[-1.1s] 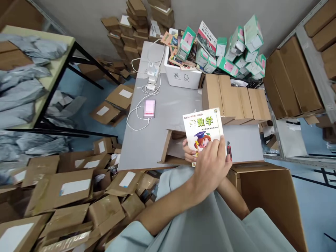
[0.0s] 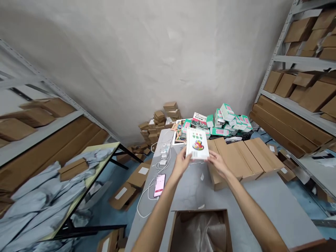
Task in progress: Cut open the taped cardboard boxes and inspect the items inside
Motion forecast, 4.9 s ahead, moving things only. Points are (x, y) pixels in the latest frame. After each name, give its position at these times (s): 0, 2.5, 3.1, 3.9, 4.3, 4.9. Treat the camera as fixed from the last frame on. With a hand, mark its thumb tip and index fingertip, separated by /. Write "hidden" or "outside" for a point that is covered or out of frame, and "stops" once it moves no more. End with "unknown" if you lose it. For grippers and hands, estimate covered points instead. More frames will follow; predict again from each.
stack of children's math books: (197, 143) hidden (202, 124) stops

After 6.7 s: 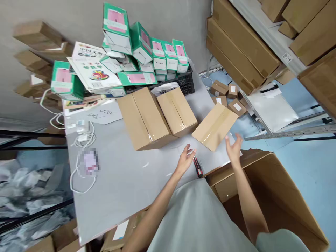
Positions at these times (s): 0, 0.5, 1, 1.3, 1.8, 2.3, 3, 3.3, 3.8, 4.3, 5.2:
long taped cardboard box with white label: (215, 127) (204, 144) (107, 213) (111, 213) (115, 205) (123, 191) (117, 196) (119, 207) (129, 196) (123, 194) (123, 192)
left hand: (196, 149)/(190, 143) (192, 158)/(191, 150) (81, 230)/(96, 212) (78, 236)/(100, 219) (98, 228)/(102, 217) (101, 210)/(106, 203) (98, 223)/(102, 214) (94, 219)/(102, 211) (101, 216)/(110, 207) (116, 220)/(116, 210) (96, 223)/(118, 209)
right hand: (226, 137)/(234, 132) (222, 136)/(232, 130) (137, 211)/(153, 197) (146, 208)/(155, 197) (144, 207)/(155, 193) (148, 181)/(157, 174) (148, 199)/(156, 191) (150, 188)/(155, 185) (161, 182)/(167, 174) (154, 195)/(160, 186) (147, 204)/(158, 186)

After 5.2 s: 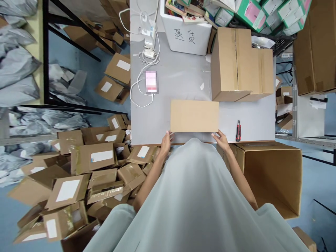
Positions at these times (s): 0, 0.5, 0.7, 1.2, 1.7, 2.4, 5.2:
long taped cardboard box with white label: (194, 116) (195, 123) (195, 123) (212, 124) (211, 123) (191, 122) (189, 114)
left hand: (166, 129)/(174, 129) (171, 125)/(169, 120) (173, 124)/(171, 120) (186, 122)/(183, 119) (195, 125)/(192, 117) (177, 127)/(175, 120) (177, 120)/(175, 111)
right hand: (212, 134)/(212, 127) (220, 124)/(220, 121) (217, 123)/(217, 122) (239, 122)/(235, 122) unknown

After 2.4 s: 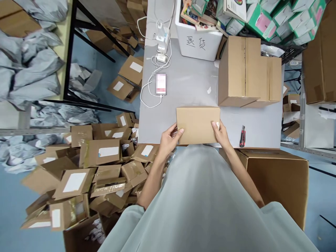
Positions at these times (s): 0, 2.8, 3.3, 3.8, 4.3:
long taped cardboard box with white label: (198, 125) (196, 117) (199, 120) (185, 118) (200, 123)
left hand: (184, 129)/(182, 122) (184, 122)/(182, 113) (183, 126)/(187, 127) (162, 117)/(167, 117) (179, 117)/(181, 119)
right hand: (213, 121)/(212, 112) (207, 124)/(208, 114) (208, 113)/(206, 108) (199, 122)/(206, 112) (219, 134)/(223, 124)

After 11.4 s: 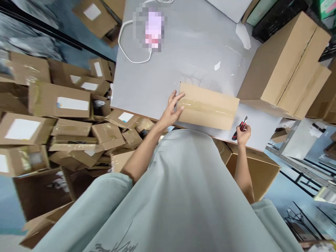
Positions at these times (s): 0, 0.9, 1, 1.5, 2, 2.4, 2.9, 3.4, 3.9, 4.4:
long taped cardboard box with white label: (208, 107) (196, 102) (195, 101) (196, 101) (198, 103) (201, 104) (194, 106) (212, 112) (209, 115) (206, 114)
red and black utility knife: (240, 128) (191, 104) (191, 103) (191, 103) (213, 110) (250, 119) (240, 124) (247, 128) (240, 126) (194, 127)
left hand: (185, 107)/(183, 94) (181, 110)/(186, 96) (182, 109)/(187, 95) (183, 109)/(187, 94) (181, 109)/(186, 94) (184, 108)/(185, 93) (172, 104)/(168, 89) (185, 110)/(177, 93) (188, 97)/(192, 90) (191, 99)/(193, 92)
right hand: (238, 127)/(242, 125) (199, 107)/(187, 100) (200, 108)/(189, 100) (196, 109)/(185, 100) (212, 111)/(202, 105) (248, 123)/(236, 114) (235, 116)/(236, 121) (239, 120)/(240, 127) (232, 124)/(238, 125) (192, 131)/(197, 119)

